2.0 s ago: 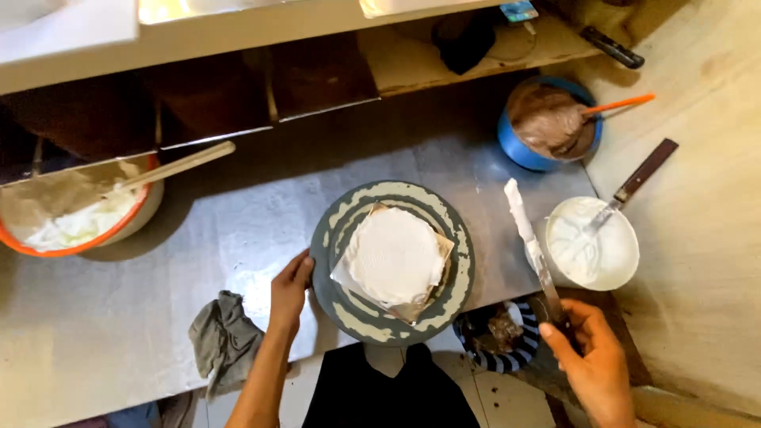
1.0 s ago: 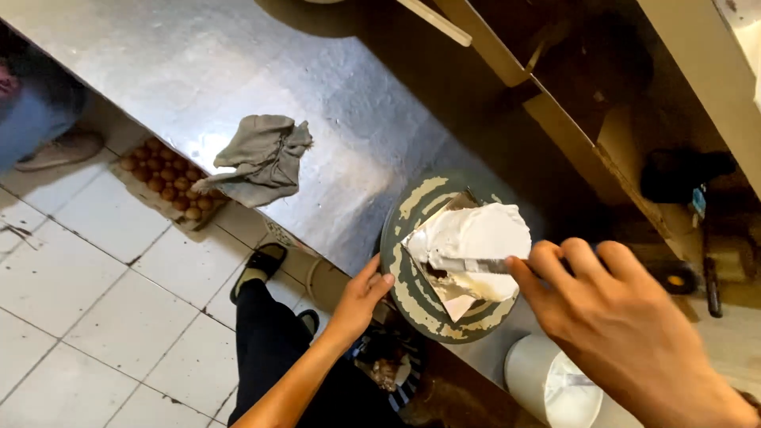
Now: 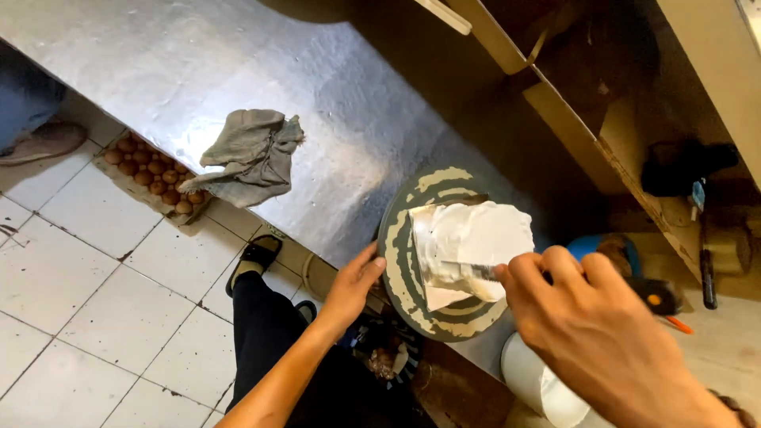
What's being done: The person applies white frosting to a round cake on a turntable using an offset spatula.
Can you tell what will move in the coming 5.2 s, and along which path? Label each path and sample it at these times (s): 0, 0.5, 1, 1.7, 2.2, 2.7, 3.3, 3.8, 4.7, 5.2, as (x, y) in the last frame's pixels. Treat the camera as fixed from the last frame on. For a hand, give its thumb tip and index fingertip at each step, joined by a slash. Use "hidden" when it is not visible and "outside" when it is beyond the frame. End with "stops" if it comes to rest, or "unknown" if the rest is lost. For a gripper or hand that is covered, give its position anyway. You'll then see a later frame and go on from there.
black-handled metal icing spatula: (511, 273) (515, 248) (506, 256) (519, 271) (518, 284) (525, 307) outside outside (525, 394) (493, 363)
worn grey-green cake turntable: (451, 254) (450, 257) (452, 258) (451, 244) (452, 244) (452, 242) (420, 240) (404, 243) (424, 248) (423, 249)
round white frosted cake on a square foil board: (479, 250) (480, 253) (480, 253) (488, 243) (487, 244) (478, 242) (427, 229) (408, 226) (430, 237) (434, 237)
left hand: (383, 264)/(387, 246) (385, 283)/(385, 266) (397, 297)/(401, 282) (405, 293)/(409, 280) (404, 288)/(408, 273) (377, 267)/(386, 254) (337, 229)/(345, 233) (342, 228)/(344, 219) (355, 303)/(355, 299) (371, 319)/(366, 326)
right hand: (531, 298)/(543, 265) (567, 273)/(524, 235) (540, 275)/(534, 245) (548, 297)/(550, 266) (546, 308)/(534, 266) (573, 349)/(583, 341) outside outside outside (485, 421)/(502, 390)

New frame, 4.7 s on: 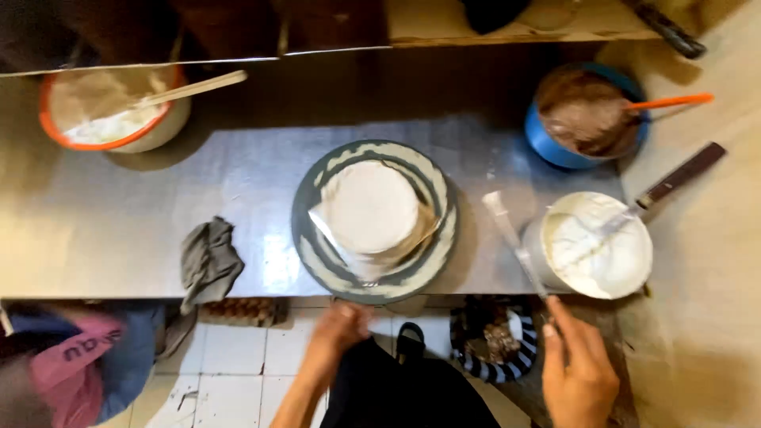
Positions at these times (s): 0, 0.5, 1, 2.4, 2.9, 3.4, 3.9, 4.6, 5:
black-handled metal icing spatula: (529, 267) (457, 269) (449, 274) (419, 275) (453, 275) (468, 269) (475, 254) (470, 183) (460, 192)
round white frosted cake on a square foil board: (371, 212) (377, 206) (374, 209) (389, 204) (391, 205) (390, 203) (405, 201) (396, 223) (391, 217)
left hand: (350, 304)/(357, 300) (371, 306)/(382, 312) (358, 302)/(369, 309) (318, 280)/(336, 273) (355, 303)/(368, 303) (325, 282)/(338, 279) (326, 269)/(329, 268) (313, 224)/(310, 217) (310, 214)/(299, 201)
right hand: (551, 328)/(558, 300) (490, 320)/(477, 285) (480, 324)/(465, 287) (462, 310)/(440, 284) (489, 326)/(475, 292) (501, 321)/(485, 286) (488, 307)/(495, 277) (450, 225)/(451, 221) (452, 232)/(453, 225)

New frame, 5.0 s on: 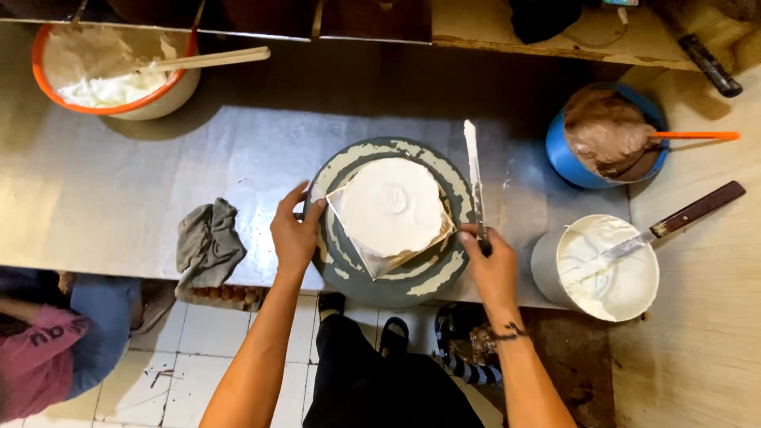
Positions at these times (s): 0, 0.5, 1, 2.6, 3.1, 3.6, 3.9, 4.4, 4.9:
black-handled metal icing spatula: (477, 196) (551, 203) (580, 225) hidden hidden (474, 297) (459, 285) (449, 281) (444, 286)
worn grey-green cake turntable: (390, 221) (390, 214) (386, 214) (384, 230) (384, 230) (384, 230) (380, 251) (384, 236) (386, 241)
round white frosted cake on a square foil board: (390, 209) (370, 185) (356, 162) (278, 156) (278, 156) (278, 156) (401, 225) (392, 208) (394, 201)
left hand: (320, 201)/(308, 186) (305, 231)/(303, 217) (304, 235)/(307, 225) unknown
right hand: (464, 236)/(465, 229) (525, 258)/(528, 247) (544, 280)/(548, 269) unknown

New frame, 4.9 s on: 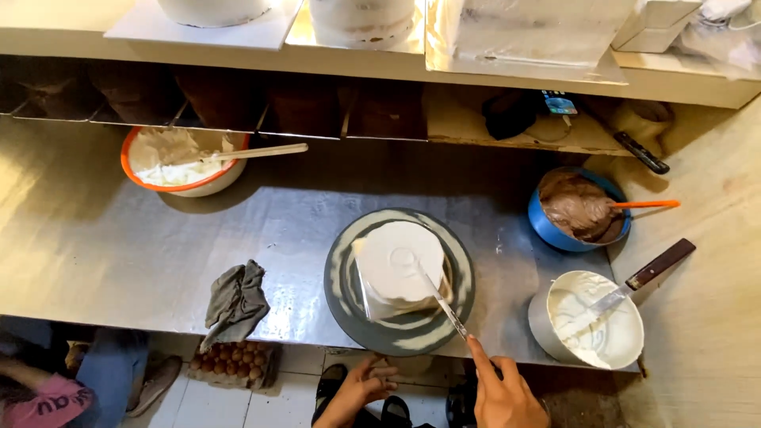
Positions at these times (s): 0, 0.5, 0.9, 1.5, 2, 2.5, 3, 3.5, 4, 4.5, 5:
black-handled metal icing spatula: (457, 323) (450, 323) (447, 323) (445, 324) (443, 324) (444, 323) (536, 328) outside (530, 294) (375, 261) (391, 266)
worn grey-green cake turntable: (400, 282) (399, 282) (400, 285) (399, 286) (399, 287) (403, 283) (418, 283) (428, 283) (403, 281) (402, 277) (382, 274)
round white frosted cake on a square foil board: (401, 265) (403, 267) (404, 266) (403, 268) (403, 269) (403, 266) (392, 277) (356, 271) (453, 278) (458, 258) (472, 247)
left hand: (381, 380)/(385, 357) (369, 358)/(373, 346) (367, 345)/(374, 351) (399, 365)/(405, 374) (424, 414)/(430, 417) (414, 401)/(421, 391) (368, 372)/(369, 351) (371, 355)/(371, 340) (366, 339)/(370, 327) (427, 371)/(431, 349) (348, 312)/(356, 297)
right hand: (480, 377)/(470, 337) (472, 376)/(463, 337) (468, 378)/(459, 338) (465, 378)/(457, 336) (462, 377)/(455, 335) (460, 374)/(454, 333) (535, 400)/(542, 365) outside (574, 335)/(558, 302) (387, 264)/(377, 250) (404, 265)/(407, 256)

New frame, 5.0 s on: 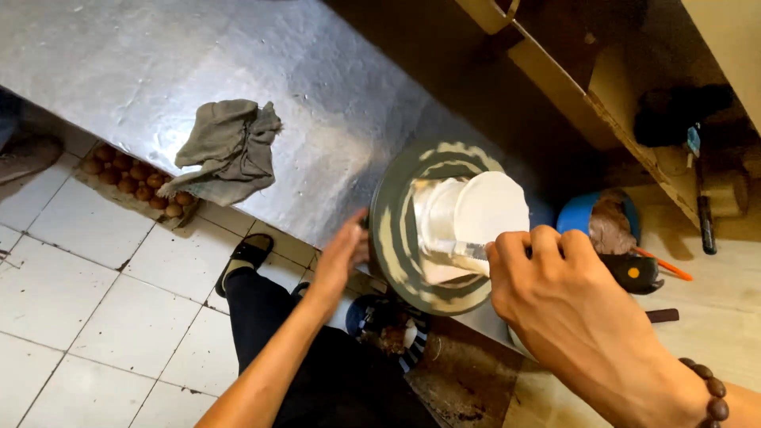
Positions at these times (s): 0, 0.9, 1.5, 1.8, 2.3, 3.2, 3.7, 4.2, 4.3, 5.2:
left hand: (358, 230)/(362, 211) (392, 281)/(398, 265) (400, 289)/(406, 276) (369, 234)/(375, 218) (379, 253)/(387, 239) (396, 274)/(402, 261) (391, 267)/(391, 251) (391, 265)/(392, 247) (400, 279)/(403, 260) (377, 243)/(372, 222)
right hand: (529, 267)/(541, 260) (529, 266)/(526, 233) (533, 266)/(541, 248) (536, 266)/(546, 252) (535, 270)/(528, 237) (545, 272)/(535, 239) (543, 275)/(524, 234) (544, 273)/(524, 235) (544, 277)/(517, 231) (551, 278)/(520, 234)

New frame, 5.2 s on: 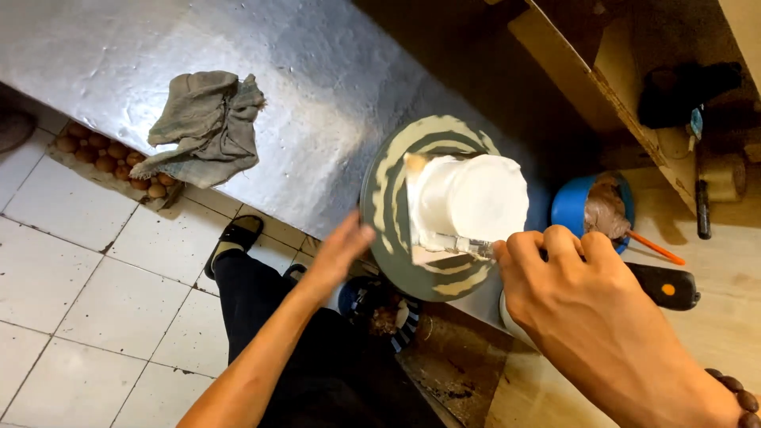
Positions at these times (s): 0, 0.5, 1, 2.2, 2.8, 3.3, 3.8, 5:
black-handled metal icing spatula: (508, 252) (509, 257) (510, 263) (506, 385) (508, 422) (453, 413) (496, 394) (446, 287)
worn grey-green cake turntable: (434, 208) (434, 210) (437, 210) (368, 178) (343, 166) (344, 165) (346, 165) (392, 195)
round white frosted cake on a square foil board: (472, 201) (472, 206) (473, 209) (373, 156) (347, 142) (349, 141) (351, 141) (401, 186)
left hand: (369, 236)/(365, 213) (363, 229)/(365, 208) (363, 226)/(368, 204) (287, 211)/(301, 220) (267, 185)/(280, 200) unknown
right hand: (552, 281)/(521, 232) (553, 283)/(533, 240) (551, 289)/(531, 245) (481, 417)/(500, 412) outside outside (481, 412)/(498, 404) (447, 318)/(450, 307)

